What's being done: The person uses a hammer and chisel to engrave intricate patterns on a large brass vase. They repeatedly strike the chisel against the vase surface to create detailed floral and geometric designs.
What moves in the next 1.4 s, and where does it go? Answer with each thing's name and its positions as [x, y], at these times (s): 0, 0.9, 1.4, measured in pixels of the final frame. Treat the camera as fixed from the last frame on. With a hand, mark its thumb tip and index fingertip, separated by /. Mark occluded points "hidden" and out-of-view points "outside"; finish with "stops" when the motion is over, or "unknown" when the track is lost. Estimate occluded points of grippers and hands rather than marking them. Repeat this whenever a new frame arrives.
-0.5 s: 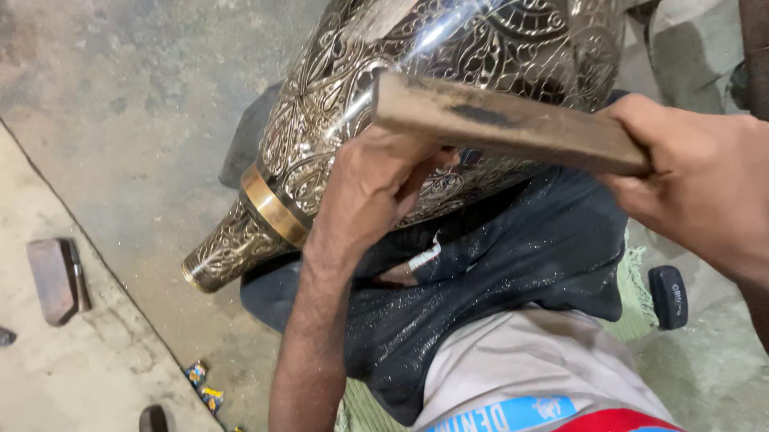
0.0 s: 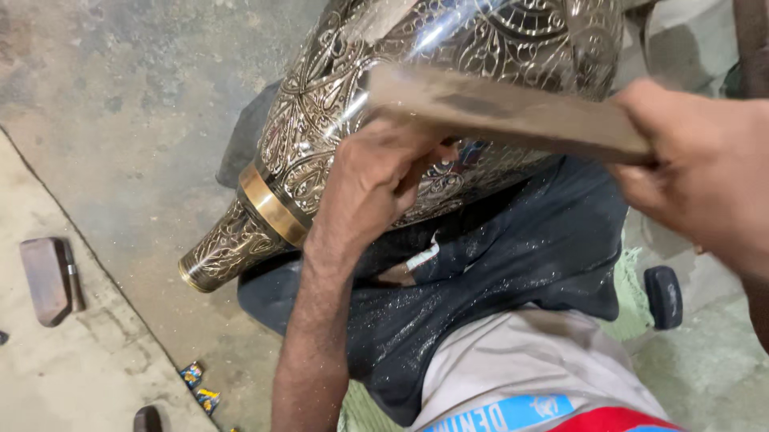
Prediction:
flat wooden mallet stick: [517, 115] [731, 102] [723, 86]
left hand: [440, 151]/[457, 126] [430, 152]/[446, 114] [418, 156]/[439, 117]
right hand: [599, 148]/[616, 131] [635, 146]/[639, 135] [633, 113]/[647, 93]

